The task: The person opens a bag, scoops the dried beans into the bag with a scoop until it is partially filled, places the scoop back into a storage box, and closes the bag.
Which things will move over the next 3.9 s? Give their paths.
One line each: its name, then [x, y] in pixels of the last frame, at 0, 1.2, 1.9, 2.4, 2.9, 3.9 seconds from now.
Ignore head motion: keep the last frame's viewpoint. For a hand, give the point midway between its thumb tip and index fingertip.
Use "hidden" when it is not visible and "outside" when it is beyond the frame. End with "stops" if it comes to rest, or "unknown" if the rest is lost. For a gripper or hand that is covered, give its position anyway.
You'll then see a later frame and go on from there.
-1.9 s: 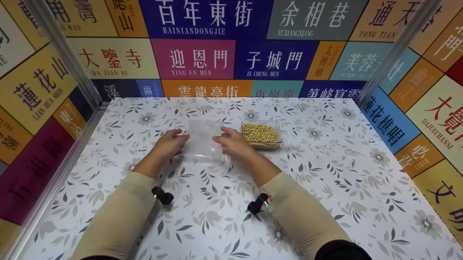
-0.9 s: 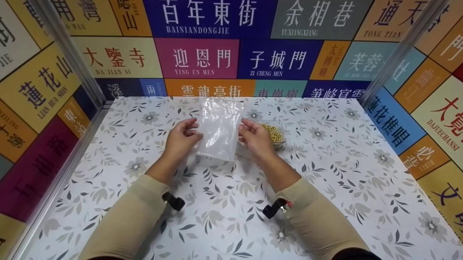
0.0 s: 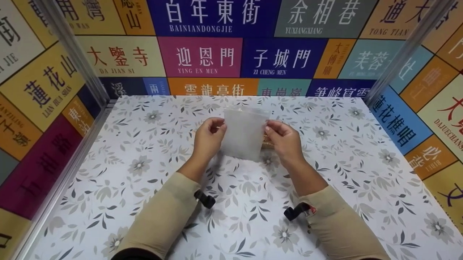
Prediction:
clear plastic zip bag: [243, 134] [250, 137] [251, 137] [248, 141] [250, 142] [252, 145]
left hand: [229, 120] [254, 113] [255, 109] [255, 111] [256, 113] [258, 115]
right hand: [270, 122] [263, 108] [258, 109] stops

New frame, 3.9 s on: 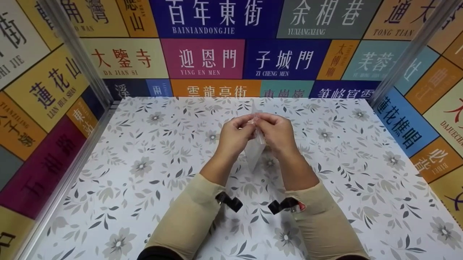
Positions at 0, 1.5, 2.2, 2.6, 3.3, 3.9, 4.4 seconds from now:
clear plastic zip bag: [254, 147] [248, 131] [253, 128] [257, 125] [254, 122] stops
left hand: [259, 117] [243, 114] [251, 115] [255, 119] [250, 117] [246, 116] [244, 114]
right hand: [259, 113] [279, 112] [278, 112] [277, 111] [273, 112] stops

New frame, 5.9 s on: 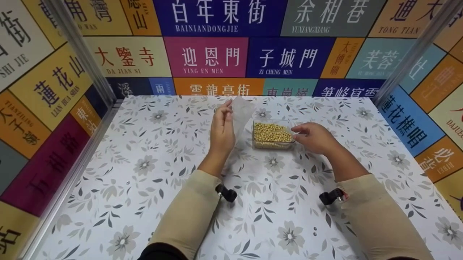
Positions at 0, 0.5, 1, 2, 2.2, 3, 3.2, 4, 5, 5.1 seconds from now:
translucent plastic scoop: [278, 134] [278, 134] [278, 133] [280, 132] [280, 132] [281, 109] [276, 99] [252, 102] [270, 97] [276, 99]
right hand: [296, 130] [297, 132] [298, 128] [301, 128] [301, 128] [302, 106] [297, 98] [275, 90] [292, 92] [298, 93]

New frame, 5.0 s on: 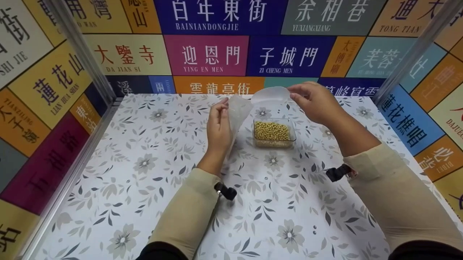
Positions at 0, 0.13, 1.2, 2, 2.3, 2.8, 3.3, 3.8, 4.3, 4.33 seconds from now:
translucent plastic scoop: [271, 96] [276, 98] [288, 113] [289, 121] [288, 122] [283, 127] [281, 129] [278, 130] stops
right hand: [293, 90] [298, 91] [309, 109] [308, 114] [305, 116] [297, 120] [294, 124] stops

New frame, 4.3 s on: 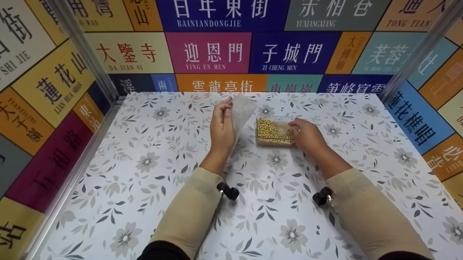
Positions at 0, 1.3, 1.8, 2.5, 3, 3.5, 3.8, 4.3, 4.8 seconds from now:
translucent plastic scoop: [281, 129] [282, 122] [284, 117] [280, 94] [260, 96] [261, 95] [263, 94] [275, 95] [289, 109]
right hand: [294, 123] [305, 120] [306, 117] [303, 93] [284, 87] [284, 86] [287, 87] [299, 88] [311, 103]

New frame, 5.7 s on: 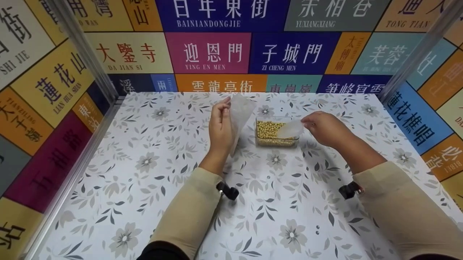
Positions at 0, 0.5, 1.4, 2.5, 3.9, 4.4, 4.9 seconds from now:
translucent plastic scoop: [290, 129] [286, 132] [280, 132] [280, 129] [263, 92] [259, 98] [264, 100]
right hand: [307, 121] [302, 125] [295, 129] [304, 125] [288, 84] [281, 87] [287, 90]

